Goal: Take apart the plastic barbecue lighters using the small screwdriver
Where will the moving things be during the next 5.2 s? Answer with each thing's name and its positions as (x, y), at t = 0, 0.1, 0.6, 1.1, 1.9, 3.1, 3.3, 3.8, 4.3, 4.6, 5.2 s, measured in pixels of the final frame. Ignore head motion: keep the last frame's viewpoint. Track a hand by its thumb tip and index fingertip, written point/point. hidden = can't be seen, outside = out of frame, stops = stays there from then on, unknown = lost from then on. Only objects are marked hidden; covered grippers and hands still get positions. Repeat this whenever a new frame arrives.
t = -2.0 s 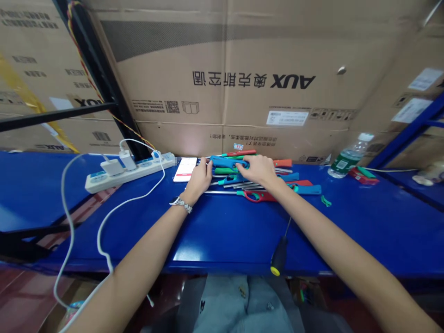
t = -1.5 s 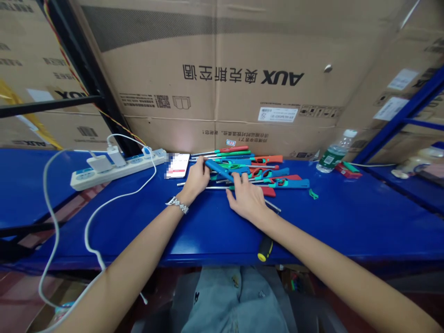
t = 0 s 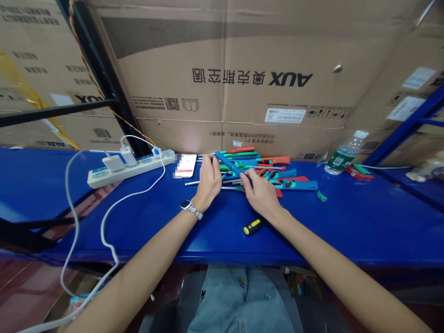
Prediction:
blue barbecue lighter: (236, 170) (234, 171) (235, 171) (234, 171) (238, 169) (241, 170) (242, 171) (240, 170) (241, 171) (242, 171) (247, 172)
left hand: (215, 158)/(218, 162) (214, 156)/(215, 162) (216, 154)/(214, 165) (216, 154)/(214, 165) (221, 154)/(219, 165) (229, 163)/(228, 168) (230, 160)/(228, 167) (231, 156)/(225, 171) (233, 158)/(227, 168) (234, 158)/(224, 173) (233, 183)/(233, 185)
right hand: (241, 175)/(242, 181) (240, 176)/(241, 182) (240, 176)/(243, 183) (239, 178)/(241, 185) (239, 177)/(245, 182) (235, 174)/(234, 165) (237, 174)/(236, 164) (234, 174)/(235, 162) (236, 174)/(237, 164) (237, 173)/(238, 164) (239, 174)/(243, 169)

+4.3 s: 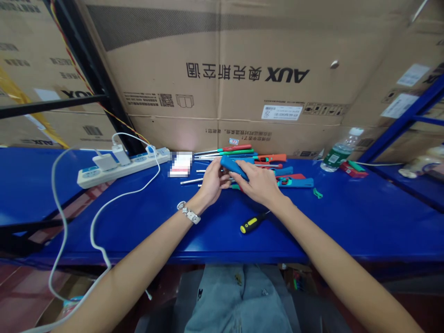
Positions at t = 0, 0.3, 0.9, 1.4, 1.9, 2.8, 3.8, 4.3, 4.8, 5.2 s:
blue barbecue lighter: (237, 169) (238, 169) (243, 170) (241, 176) (247, 167) (242, 189) (242, 187) (245, 197) (244, 205) (244, 206)
small green lighter collar: hidden hidden hidden hidden (260, 161) (228, 160) (232, 166) (225, 161) (206, 150) (210, 145)
left hand: (229, 156)/(223, 166) (230, 156)/(220, 171) (230, 182)/(229, 183) (229, 186)/(238, 171) (233, 181)/(228, 176) (232, 158)/(232, 165) (238, 166)/(234, 171) (227, 155)/(225, 160) (207, 140)/(208, 147) (209, 132)/(213, 141)
right hand: (232, 172)/(233, 162) (233, 172)/(234, 162) (235, 172)/(239, 167) (237, 180)/(236, 170) (245, 163)/(245, 171) (225, 165)/(224, 170) (230, 156)/(228, 175) (227, 167)/(226, 177) (222, 171)/(229, 184) (225, 169)/(231, 184)

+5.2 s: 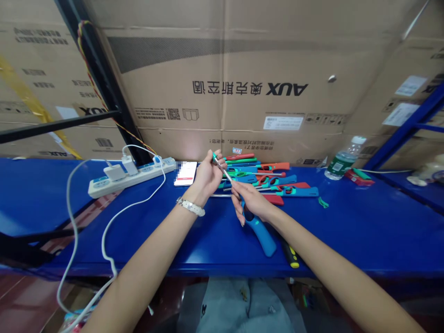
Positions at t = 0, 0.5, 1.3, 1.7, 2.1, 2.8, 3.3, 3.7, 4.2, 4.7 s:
blue barbecue lighter: (250, 217) (253, 217) (255, 211) (255, 212) (254, 212) (248, 199) (242, 198) (237, 191) stops
left hand: (215, 143)/(218, 153) (216, 141)/(221, 149) (224, 161)/(223, 167) (224, 161)/(228, 166) (238, 160)/(240, 168) (253, 199)/(245, 184) (248, 187)/(241, 185) (242, 182)/(235, 175) (236, 183)/(231, 176) (234, 183)/(232, 177)
right hand: (230, 181)/(236, 194) (233, 178)/(238, 192) (238, 173)/(243, 187) (237, 175)/(241, 189) (240, 168)/(230, 185) (244, 162)/(246, 175) (239, 182)/(236, 178) (235, 191)/(233, 180) (238, 196)/(231, 182) (236, 198)/(231, 182)

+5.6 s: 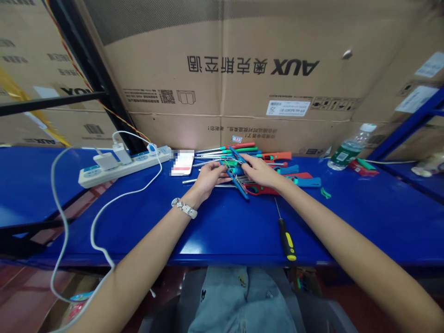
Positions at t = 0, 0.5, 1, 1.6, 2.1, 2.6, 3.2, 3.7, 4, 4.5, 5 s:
blue barbecue lighter: (236, 181) (237, 185) (238, 187) (241, 166) (259, 157) (291, 151) (303, 154) (308, 162) stops
red barbecue lighter: (258, 190) (258, 190) (258, 190) (258, 190) (258, 190) (258, 190) (258, 190) (254, 188) (252, 184) (267, 194) (260, 191)
left hand: (227, 167)/(225, 167) (227, 163)/(225, 169) (233, 165)/(231, 170) (227, 158)/(222, 164) (249, 156)/(245, 155) (287, 146)/(284, 148) (282, 146)/(283, 150) (241, 172)/(240, 173) (228, 177)/(230, 176) (228, 184)/(230, 181) (229, 183)/(230, 182)
right hand: (242, 164)/(232, 159) (240, 160)/(235, 166) (242, 158)/(239, 159) (240, 167)/(238, 160) (268, 165)/(261, 151) (301, 155)/(293, 151) (301, 160)/(292, 150) (262, 191)/(259, 183) (258, 188)/(257, 185) (265, 173)/(263, 172) (250, 193)/(256, 188)

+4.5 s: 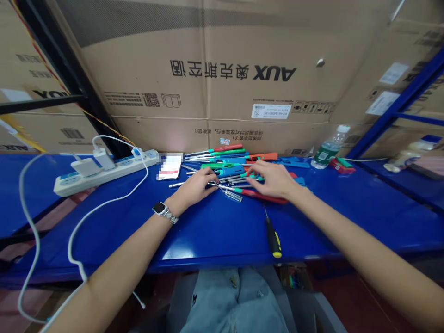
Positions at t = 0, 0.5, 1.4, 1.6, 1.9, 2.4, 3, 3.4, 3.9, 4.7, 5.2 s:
black and yellow screwdriver: (271, 231) (271, 231) (271, 231) (271, 231) (271, 231) (271, 231) (271, 231) (271, 231) (277, 229) (274, 189) (247, 163)
red barbecue lighter: (255, 194) (248, 192) (276, 169) (266, 172) (236, 186) (219, 198) (235, 204) (239, 195) (248, 199) (248, 199) (233, 198)
left hand: (217, 186)/(219, 183) (218, 186)/(219, 184) (215, 181)/(220, 179) (222, 179)/(225, 181) (206, 177)/(216, 169) (210, 191)/(217, 186) (230, 209)/(232, 199) (230, 196)/(228, 193) (267, 219)/(274, 216) (249, 178)/(250, 181) (234, 184)/(231, 179)
right hand: (252, 175)/(251, 173) (239, 194)/(245, 189) (265, 173)/(279, 178) (255, 174)/(270, 183) (225, 188)/(238, 195) (214, 202)/(220, 197) (262, 191)/(265, 190) (250, 180)/(256, 186) (259, 166)/(262, 174) (267, 170)/(272, 180) (243, 151)/(245, 161)

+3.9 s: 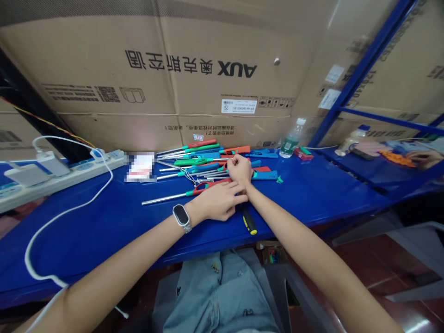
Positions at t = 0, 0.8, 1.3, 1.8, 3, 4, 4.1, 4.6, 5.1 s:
black and yellow screwdriver: (246, 215) (242, 179) (209, 157) (224, 166) (194, 164) (195, 160) stops
red barbecue lighter: (203, 190) (203, 190) (197, 190) (198, 192) (184, 193) (168, 194) stops
left hand: (238, 207)/(245, 203) (218, 171)/(221, 174) (206, 178)/(204, 174) (200, 196)/(200, 189) (203, 195)/(199, 192) (196, 166)/(196, 161) (196, 154)/(200, 148) (211, 151)/(199, 152) (209, 150)/(209, 150)
right hand: (231, 160)/(234, 167) (235, 163)/(241, 172) (210, 146)/(214, 155) (228, 147)/(228, 161) (187, 160)/(199, 161) (194, 168)/(192, 164) (193, 169)/(191, 166) (191, 169)/(207, 170) (191, 168)/(208, 169)

